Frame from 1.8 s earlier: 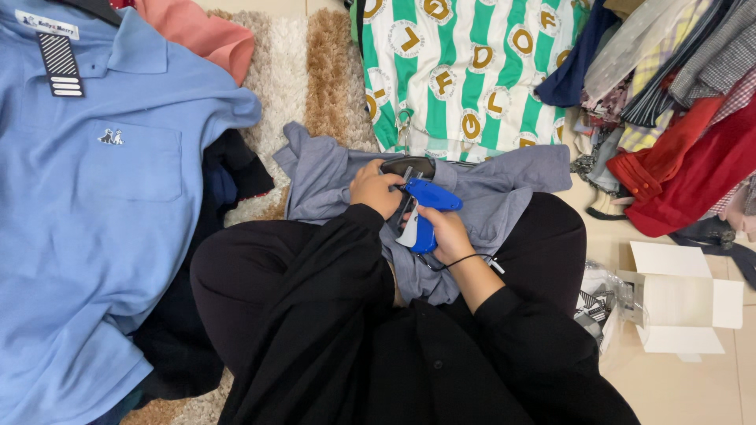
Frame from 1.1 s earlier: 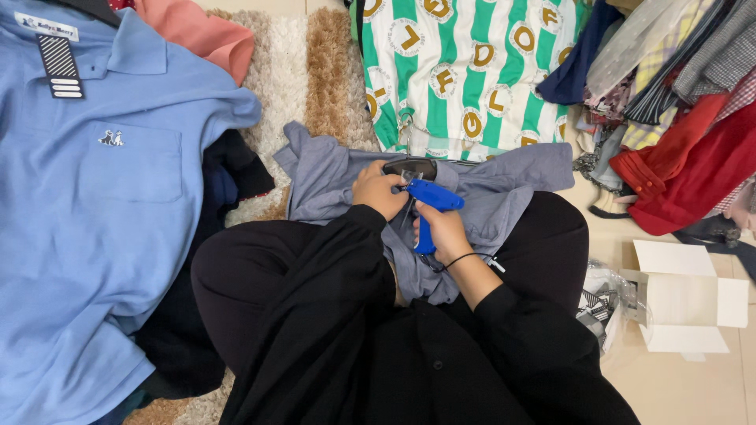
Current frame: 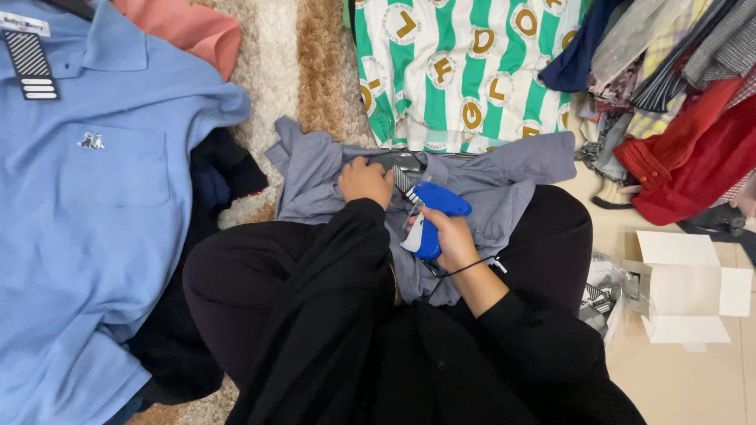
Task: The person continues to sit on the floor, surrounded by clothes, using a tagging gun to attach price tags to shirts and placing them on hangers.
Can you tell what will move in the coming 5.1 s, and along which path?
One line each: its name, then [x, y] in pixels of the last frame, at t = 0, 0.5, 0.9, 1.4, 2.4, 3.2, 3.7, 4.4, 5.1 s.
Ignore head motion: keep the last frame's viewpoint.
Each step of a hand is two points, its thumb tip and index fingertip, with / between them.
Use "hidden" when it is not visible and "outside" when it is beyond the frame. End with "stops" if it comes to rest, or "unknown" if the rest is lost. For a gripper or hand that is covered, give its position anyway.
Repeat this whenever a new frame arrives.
blue tagging gun: [435, 211] [429, 199] [430, 204] [434, 247] [567, 255] stops
gray AIG polo shirt on hanger: [408, 215] [413, 207] [413, 207] [413, 207] [422, 216] [403, 213] [410, 217] [408, 158] [409, 47]
black and white striped price tag: [406, 187] [406, 187] [406, 187] [406, 187] [406, 187] [406, 187] [424, 184] [385, 98] outside
left hand: [393, 179]/[383, 181] [449, 245]/[441, 241] [442, 258]/[430, 255] [431, 243]/[419, 248] [411, 237]/[405, 226] [379, 201]/[368, 199] [356, 187]/[359, 166] [218, 176]/[151, 110] [296, 282]/[299, 245]
right hand: [420, 214]/[416, 218] [421, 215]/[425, 215] [422, 216]/[426, 216] [416, 256]/[422, 256] [590, 278]/[589, 275] [404, 204]/[417, 188] [415, 186]/[421, 185] [638, 28]/[663, 4] outside

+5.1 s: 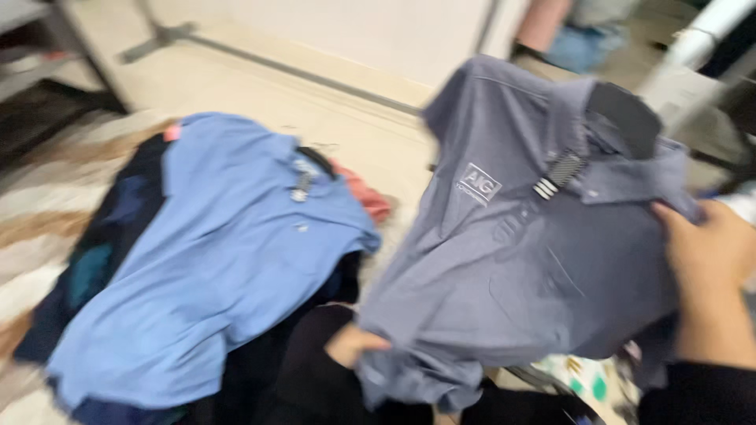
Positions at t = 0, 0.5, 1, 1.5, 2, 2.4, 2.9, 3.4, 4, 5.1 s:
gray AIG polo shirt on hanger: [520, 248] [269, 228] [244, 235] [282, 239] stops
green and white lettered polo shirt on hanger: [579, 378] [579, 378] [579, 378] [579, 378] [579, 378] [579, 378] [560, 228] [545, 239] [491, 312] [468, 365]
black and white striped price tag: [559, 176] [320, 146] [297, 185] [284, 194] stops
left hand: [389, 354]/[399, 332] outside [221, 308]/[186, 299] [454, 279]/[451, 276] [453, 304]/[449, 306] [459, 313]/[455, 314] [466, 274]/[474, 300] [472, 299]/[475, 292] [439, 282]/[433, 292] [429, 316]/[419, 311]
right hand: [658, 211]/[683, 221] [401, 163]/[419, 177] [368, 231]/[372, 213] [482, 298]/[494, 294] [486, 316]/[500, 307] [465, 319]/[469, 291] [485, 324]/[489, 311] [462, 323]/[446, 333] [457, 422]/[438, 400] [484, 348]/[498, 344]

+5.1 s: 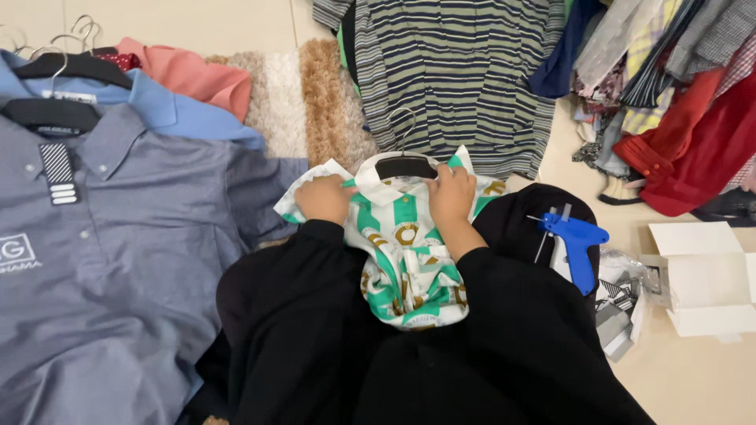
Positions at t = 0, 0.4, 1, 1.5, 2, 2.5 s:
green and white lettered polo shirt on hanger: [404, 246] [414, 266] [410, 269] [415, 275] [419, 271] [427, 253]
left hand: [353, 194]/[341, 193] [382, 208]/[376, 184] [360, 206]/[358, 210] [369, 219]/[367, 211] [382, 220]/[375, 209] [375, 206]/[364, 187]
right hand: [427, 187]/[439, 176] [430, 201]/[438, 189] [429, 191]/[434, 188] [433, 202]/[433, 195] [436, 208]/[442, 193] [691, 285]/[678, 282]

